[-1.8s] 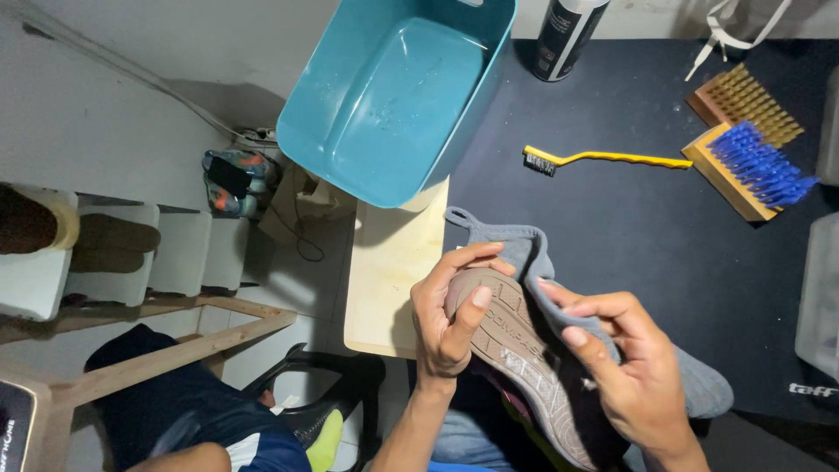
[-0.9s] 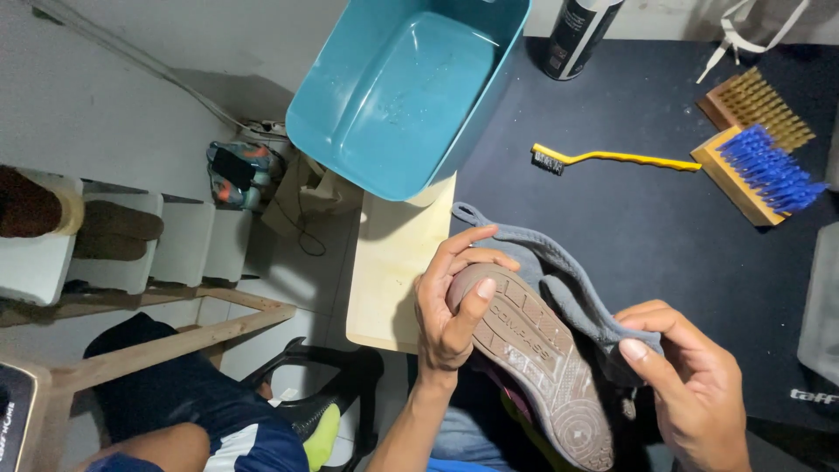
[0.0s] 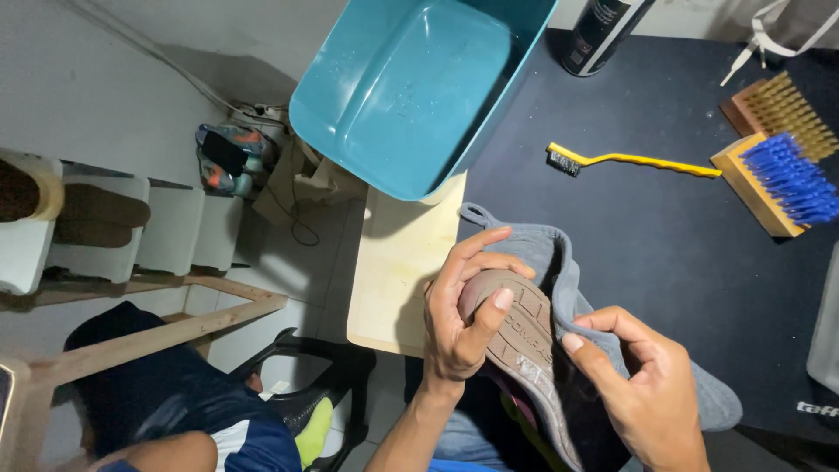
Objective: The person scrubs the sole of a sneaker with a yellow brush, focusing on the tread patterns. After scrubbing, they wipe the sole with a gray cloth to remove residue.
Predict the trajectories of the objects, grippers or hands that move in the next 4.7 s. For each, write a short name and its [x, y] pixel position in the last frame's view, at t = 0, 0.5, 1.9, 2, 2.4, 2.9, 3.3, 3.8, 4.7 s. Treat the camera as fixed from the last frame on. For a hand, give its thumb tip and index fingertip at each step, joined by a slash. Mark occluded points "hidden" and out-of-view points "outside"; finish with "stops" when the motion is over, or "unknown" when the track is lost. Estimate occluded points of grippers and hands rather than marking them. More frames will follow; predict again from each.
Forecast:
right hand: [573, 339]/[577, 337] [566, 337]/[577, 343] [574, 357]/[578, 342] [581, 352]/[583, 338] [583, 359]/[575, 336] [590, 358]/[594, 344] [580, 357]/[586, 330] [586, 344]/[594, 344] [587, 355]/[593, 329]

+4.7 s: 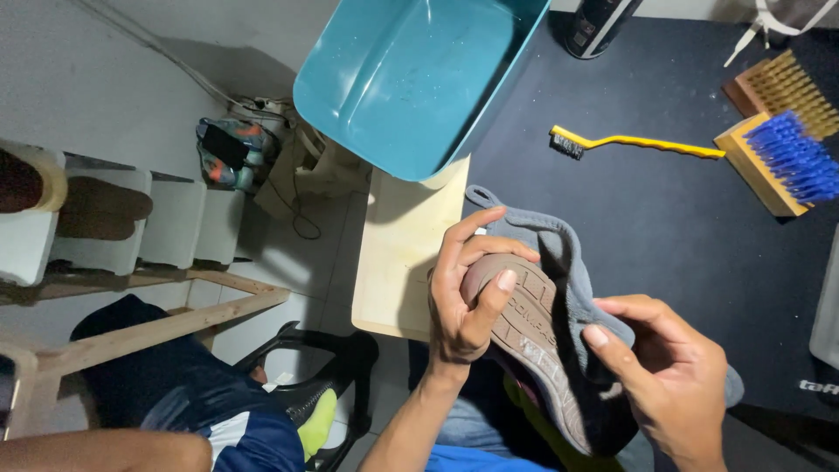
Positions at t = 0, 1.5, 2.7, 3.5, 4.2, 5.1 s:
maroon sneaker with brown sole: [535, 349] [529, 339] [526, 331] [529, 350] [545, 349] [541, 343]
gray cloth: [582, 296] [571, 281] [577, 284] [591, 262] [597, 293] [605, 303]
right hand: [593, 335]/[598, 310] [564, 330]/[597, 286] [573, 328]/[587, 319] [600, 278]/[631, 307] [612, 358]/[631, 316] [588, 370]/[633, 307]

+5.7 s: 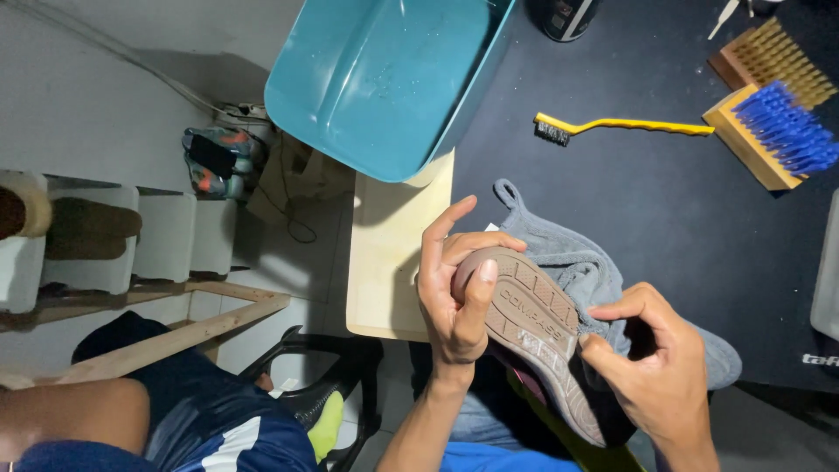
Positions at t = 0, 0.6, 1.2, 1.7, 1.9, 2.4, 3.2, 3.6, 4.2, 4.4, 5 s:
maroon sneaker with brown sole: [537, 340] [544, 357] [539, 346] [555, 353] [556, 352] [539, 343] [541, 348] [546, 354] [538, 345] stops
gray cloth: [590, 279] [597, 284] [588, 281] [592, 278] [598, 284] [586, 279] [588, 276] [604, 293] [599, 311] [599, 321] [603, 315]
left hand: [490, 265]/[474, 204] [484, 276]/[472, 215] [487, 272]/[473, 212] [488, 276]/[471, 213] [488, 276]/[471, 213] [487, 271]/[474, 213] [490, 274]/[476, 214] [487, 277]/[471, 214] [480, 274]/[458, 212] stops
right hand: [596, 338]/[595, 325] [608, 296]/[624, 293] [599, 337]/[593, 324] [603, 298]/[610, 287] [606, 322]/[624, 279] [583, 347]/[586, 308] [577, 335]/[580, 325] [631, 370]/[627, 360] [578, 371]/[580, 373] [569, 400]/[580, 401] [565, 388]/[574, 383]

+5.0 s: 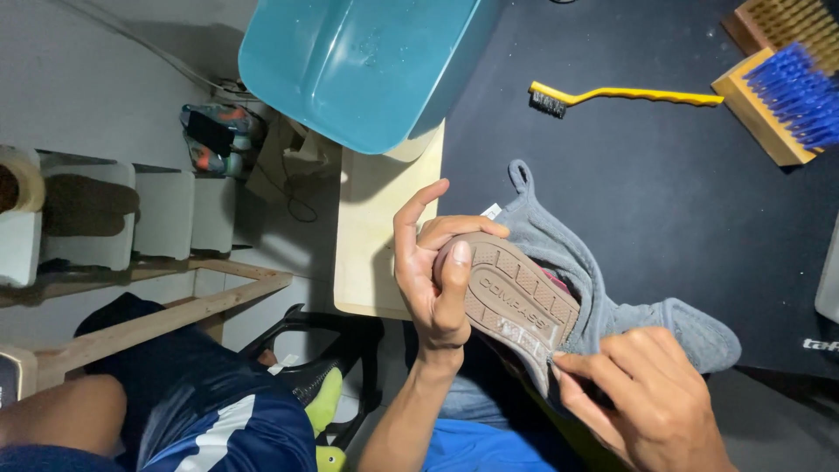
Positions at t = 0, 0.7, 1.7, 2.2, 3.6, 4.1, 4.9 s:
maroon sneaker with brown sole: [522, 323] [532, 326] [585, 235] [588, 232] [589, 247] [574, 238] [572, 239]
gray cloth: [598, 296] [624, 292] [655, 273] [662, 274] [683, 260] [620, 245] [610, 264]
left hand: [465, 245]/[447, 187] [474, 242]/[459, 186] [554, 98]/[560, 57] [555, 97]/[557, 57] [568, 114]/[569, 96] [567, 108]/[567, 94] [567, 116]/[566, 95]
right hand: [555, 371]/[565, 366] [654, 347]/[658, 341] [644, 298]/[663, 261] [667, 287]/[688, 244] [676, 267]/[724, 191] [629, 271]/[639, 212] [634, 295]/[643, 224]

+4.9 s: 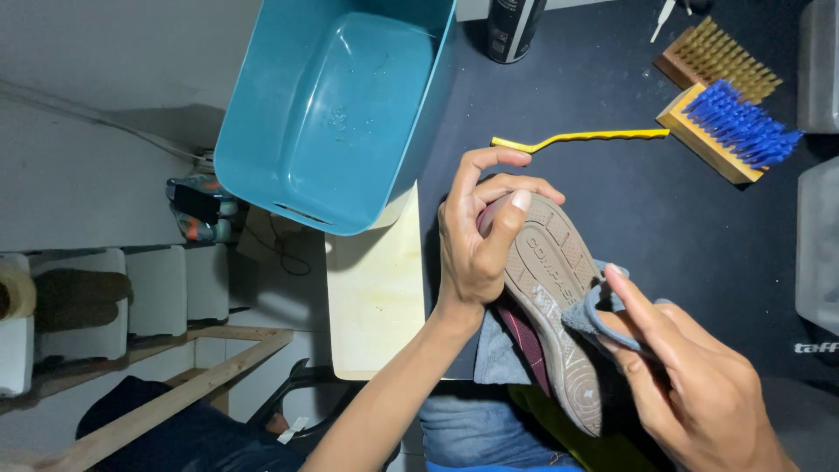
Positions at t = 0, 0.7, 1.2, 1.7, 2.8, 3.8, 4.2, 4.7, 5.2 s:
maroon sneaker with brown sole: [551, 305] [569, 316] [572, 317] [563, 318] [552, 304] [555, 304] [550, 301] [537, 291] [540, 292]
gray cloth: [594, 315] [626, 324] [624, 323] [613, 317] [623, 330] [623, 322] [620, 316] [618, 319] [619, 309]
right hand: [622, 343]/[617, 275] [651, 357]/[644, 326] [651, 351]/[635, 339] [636, 340]/[621, 328] [593, 361]/[575, 335] [602, 354]/[623, 330] [598, 365]/[601, 357] [589, 367]/[607, 353] [590, 356]/[595, 328]

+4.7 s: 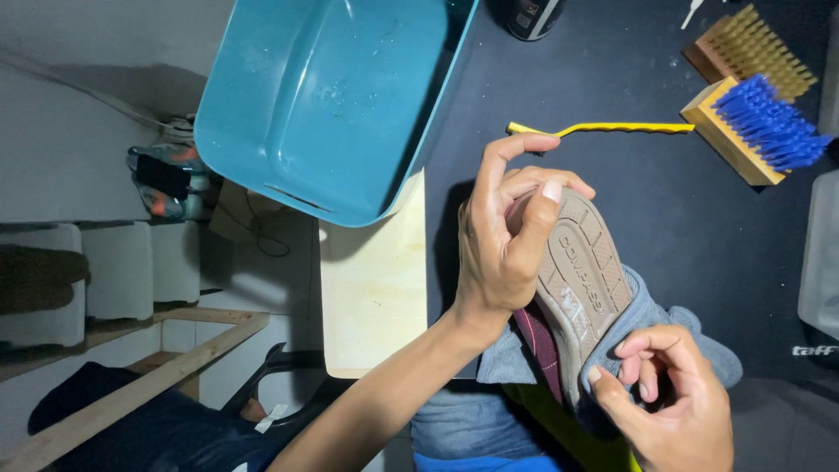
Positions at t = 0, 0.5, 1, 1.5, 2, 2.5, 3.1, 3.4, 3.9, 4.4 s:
maroon sneaker with brown sole: [574, 302] [577, 302] [593, 325] [591, 319] [590, 313] [580, 318] [577, 318] [579, 305] [583, 342] [579, 323]
gray cloth: [632, 324] [638, 315] [651, 315] [653, 309] [643, 326] [640, 325] [637, 310] [611, 295] [613, 273] [580, 322]
left hand: [557, 186]/[555, 151] [558, 189]/[559, 155] [562, 192]/[565, 155] stops
right hand: [599, 371]/[619, 358] [603, 361]/[611, 333] [656, 308]/[679, 273] [642, 359]/[664, 328] [609, 385]/[608, 343] [590, 383]/[596, 376] [595, 341]/[594, 352] [583, 314]/[587, 326] [616, 248]/[628, 241] [612, 319]/[598, 316]

